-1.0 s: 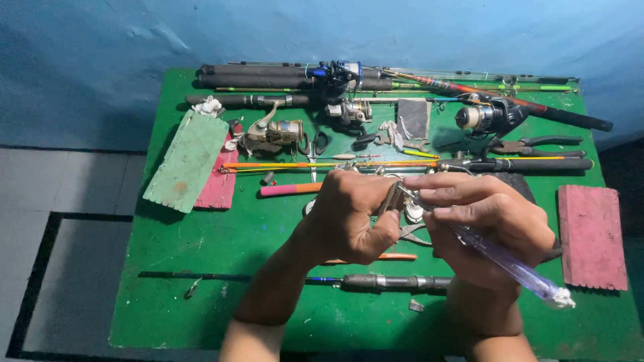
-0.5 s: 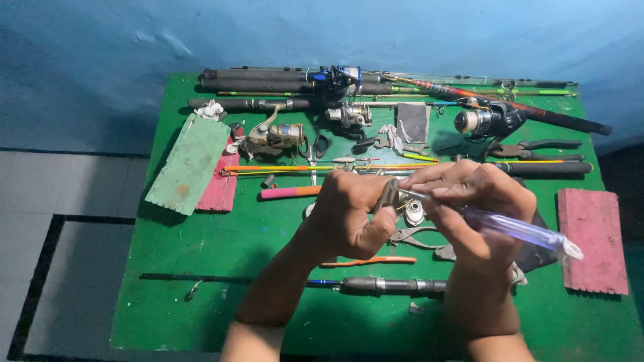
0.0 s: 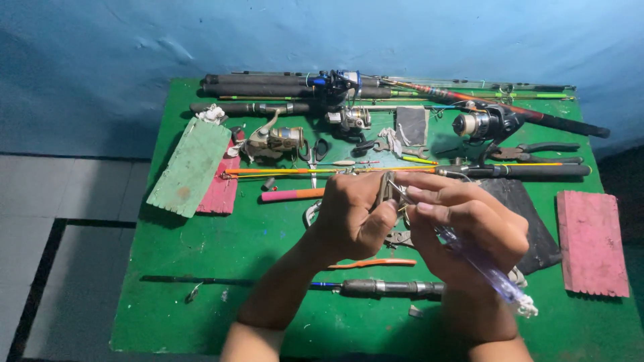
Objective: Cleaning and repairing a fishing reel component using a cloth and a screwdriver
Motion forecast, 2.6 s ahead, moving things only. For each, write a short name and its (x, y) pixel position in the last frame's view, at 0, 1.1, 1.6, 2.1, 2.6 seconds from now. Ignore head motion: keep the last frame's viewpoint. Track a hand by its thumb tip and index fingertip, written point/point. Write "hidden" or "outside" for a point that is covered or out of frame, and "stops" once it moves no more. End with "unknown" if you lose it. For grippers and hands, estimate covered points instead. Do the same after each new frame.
clear purple-handled screwdriver: (466, 251) (477, 229) (579, 264) (558, 258) (494, 250)
small metal reel component: (385, 189) (396, 179) (396, 194) (399, 193) (407, 197)
left hand: (390, 203)/(378, 211) (407, 195)/(406, 204) (410, 212)/(407, 223) (390, 183)/(411, 212) (432, 224)/(422, 198)
right hand: (409, 205)/(421, 221) (445, 204)/(433, 187) (531, 228)/(513, 222) (509, 251)/(484, 220) (435, 209)/(456, 208)

